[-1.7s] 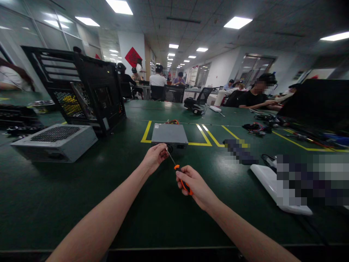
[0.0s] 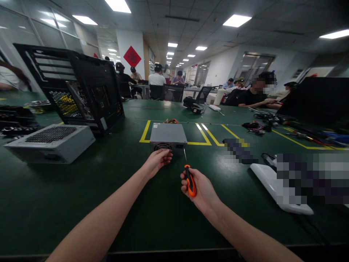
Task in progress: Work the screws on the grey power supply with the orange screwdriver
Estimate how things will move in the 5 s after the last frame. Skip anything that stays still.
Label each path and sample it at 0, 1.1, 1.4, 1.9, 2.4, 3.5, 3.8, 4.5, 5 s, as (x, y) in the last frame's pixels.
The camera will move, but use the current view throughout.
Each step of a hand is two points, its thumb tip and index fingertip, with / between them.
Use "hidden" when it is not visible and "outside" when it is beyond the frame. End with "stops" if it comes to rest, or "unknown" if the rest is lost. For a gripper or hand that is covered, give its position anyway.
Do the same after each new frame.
left hand: (170, 151)/(171, 151) (170, 154)/(175, 146) (169, 155)/(174, 145) (169, 153)/(172, 149) (165, 150)/(166, 147) (164, 152)/(168, 142) stops

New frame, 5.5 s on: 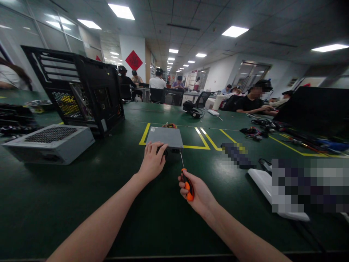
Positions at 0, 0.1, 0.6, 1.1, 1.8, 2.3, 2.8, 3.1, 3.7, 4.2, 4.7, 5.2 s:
orange and black screwdriver: (185, 176) (185, 176) (185, 176) (185, 176) (185, 175) (185, 175) (186, 176) (186, 175) (187, 174) (187, 175) (192, 176) (190, 155)
left hand: (163, 155)/(168, 145) (163, 155)/(168, 145) (163, 155)/(168, 145) (164, 155)/(168, 145) (167, 157)/(173, 152) (169, 162)/(175, 156) (171, 162)/(179, 154) (172, 163)/(180, 153) (173, 163)/(180, 153) (172, 163)/(180, 152) (173, 163)/(180, 154) (171, 164)/(178, 156)
right hand: (184, 170)/(182, 174) (185, 171)/(180, 173) (186, 171)/(179, 173) (185, 169)/(180, 173) (187, 170)/(178, 173) (184, 170)/(180, 172) (185, 170)/(183, 173) (186, 168)/(183, 171) (188, 168)/(181, 171) (183, 168)/(184, 173) (192, 175)/(191, 175) (194, 161)/(196, 157)

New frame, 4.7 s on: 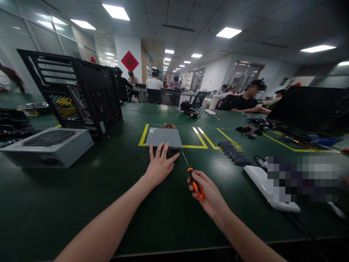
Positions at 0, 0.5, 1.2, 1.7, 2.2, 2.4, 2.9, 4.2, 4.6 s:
orange and black screwdriver: (192, 175) (190, 154) (186, 164) (184, 165) (180, 164) (180, 164) (182, 165) (189, 165) (198, 155)
left hand: (173, 163)/(179, 154) (171, 164)/(178, 155) (169, 163)/(174, 157) (168, 161)/(172, 157) (167, 159)/(171, 157) (166, 158)/(169, 156) stops
right hand: (191, 174)/(191, 174) (194, 160)/(196, 156) (190, 171)/(189, 170) (189, 171)/(187, 170) (180, 177)/(180, 169) (183, 177)/(180, 171) (183, 175)/(181, 171) (192, 173)/(191, 172) (203, 163)/(202, 157)

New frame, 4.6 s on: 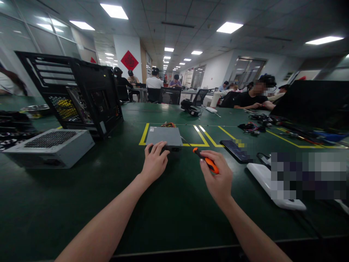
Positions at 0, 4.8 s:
orange and black screwdriver: (198, 154) (232, 239)
grey power supply with coloured wires: (164, 140) (177, 210)
right hand: (203, 162)/(202, 155) (215, 227)/(205, 201)

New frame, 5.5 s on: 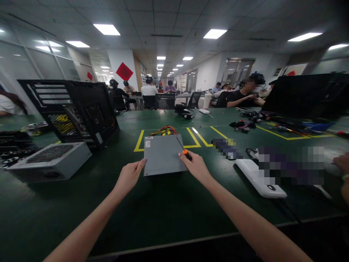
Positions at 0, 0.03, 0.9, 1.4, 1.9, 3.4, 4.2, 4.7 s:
orange and black screwdriver: (186, 154) (186, 152) (177, 138) (186, 140) (189, 145) (175, 145) (175, 157) (173, 158)
grey power supply with coloured wires: (164, 154) (164, 153) (160, 145) stops
left hand: (146, 161)/(145, 173) (146, 159)/(145, 171) (146, 143)/(142, 154) (149, 154)/(150, 157) (172, 166)/(173, 165) (161, 172)/(163, 172) (160, 168)/(161, 163) (159, 167)/(160, 162)
right hand: (181, 154)/(179, 154) (180, 153)/(179, 154) (173, 139)/(174, 145) (180, 140)/(180, 145) (183, 146)/(182, 149) (181, 143)/(183, 143) (179, 148)/(179, 150) (177, 150)/(178, 151)

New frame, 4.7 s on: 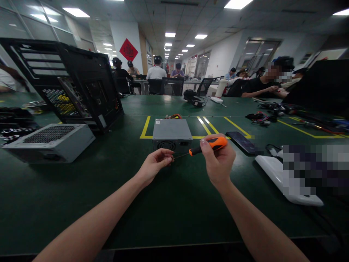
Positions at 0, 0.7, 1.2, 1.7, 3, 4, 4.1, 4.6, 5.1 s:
orange and black screwdriver: (195, 151) (192, 151) (182, 149) (169, 180) (182, 171) (187, 167) (189, 166) (199, 152) (187, 159)
left hand: (172, 159)/(172, 153) (168, 156)/(169, 149) (157, 145)/(156, 139) (161, 148)/(162, 143) (165, 151)/(167, 149) (162, 152)/(164, 145) (161, 151)/(163, 144) (163, 154)/(169, 146) (165, 157)/(172, 146)
right hand: (202, 141)/(202, 143) (198, 143)/(199, 144) (186, 152)/(188, 150) (166, 179)/(166, 183) (181, 168)/(178, 170) (185, 166)/(187, 164) (187, 165)/(189, 164) (201, 155)/(207, 147) (192, 169)/(189, 162)

